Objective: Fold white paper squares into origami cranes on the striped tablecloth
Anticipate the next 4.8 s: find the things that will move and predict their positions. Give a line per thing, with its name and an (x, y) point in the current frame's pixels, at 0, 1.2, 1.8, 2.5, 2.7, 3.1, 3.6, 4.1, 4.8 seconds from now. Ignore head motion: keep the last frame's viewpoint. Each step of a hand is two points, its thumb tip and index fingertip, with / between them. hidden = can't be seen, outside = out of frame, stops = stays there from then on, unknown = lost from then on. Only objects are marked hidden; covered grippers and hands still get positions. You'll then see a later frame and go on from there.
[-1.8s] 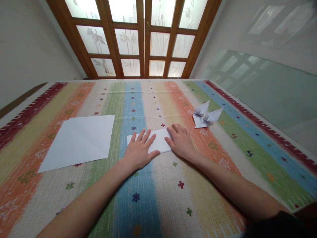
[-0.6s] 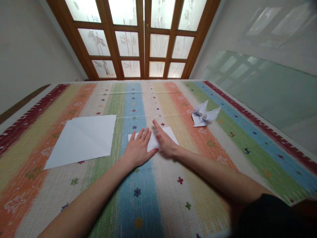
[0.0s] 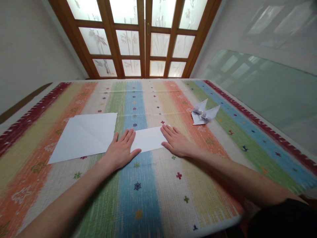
folded white paper: (148, 139) (153, 138) (149, 139) (151, 137) (151, 137) (147, 139) (143, 140) (142, 138) (142, 137)
left hand: (139, 148)/(135, 133) (146, 148)/(144, 133) (136, 150)/(135, 136) (146, 151)/(148, 150) (148, 151)/(150, 150) (144, 151)/(146, 151) (144, 155)/(144, 158) (144, 143)/(141, 150) (144, 141)/(141, 146)
right hand: (161, 143)/(161, 129) (147, 145)/(146, 131) (168, 143)/(164, 131) (166, 148)/(165, 148) (164, 149)/(163, 149) (160, 154)/(156, 153) (166, 154)/(166, 155) (166, 146)/(168, 150) (164, 145)/(168, 149)

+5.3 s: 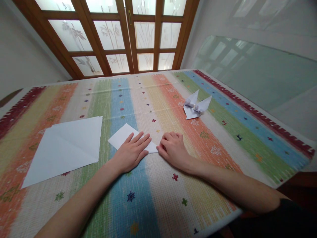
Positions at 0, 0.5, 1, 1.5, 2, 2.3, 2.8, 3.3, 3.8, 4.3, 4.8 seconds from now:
folded white paper: (131, 140) (132, 140) (132, 140) (132, 140) (132, 141) (132, 142) (131, 143) (132, 141) (131, 141) (131, 142) (136, 131)
left hand: (148, 151)/(152, 140) (149, 151)/(152, 138) (149, 151)/(151, 139) (146, 150)/(151, 139) (143, 153)/(148, 140) (136, 169)/(140, 150) (128, 176)/(132, 156) (129, 174)/(132, 157) (129, 173)/(131, 157) (138, 161)/(135, 155) (124, 136)/(124, 147)
right hand: (157, 145)/(161, 148) (166, 143)/(167, 144) (156, 171)/(155, 152) (157, 171)/(157, 152) (152, 180)/(151, 155) (150, 178)/(151, 155) (146, 179)/(153, 156) (132, 188)/(135, 155) (153, 178)/(155, 156) (159, 153)/(161, 155) (153, 159)/(144, 159)

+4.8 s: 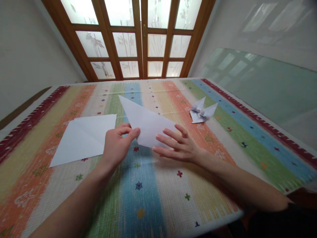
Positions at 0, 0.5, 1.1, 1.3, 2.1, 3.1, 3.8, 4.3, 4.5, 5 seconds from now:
folded white paper: (149, 127) (148, 141) (149, 143) (149, 143) (147, 140) stops
left hand: (139, 130)/(137, 140) (140, 138)/(136, 147) (136, 140)/(133, 141) (142, 150)/(146, 143) (143, 148)/(146, 144) (150, 146)/(151, 135) stops
right hand: (161, 153)/(155, 151) (160, 154)/(152, 148) (161, 149)/(154, 149) (162, 151)/(156, 149) (159, 137)/(164, 142) (160, 137)/(163, 141) (161, 137)/(162, 140) (167, 137)/(169, 138) (171, 136)/(171, 137) (153, 172)/(152, 145)

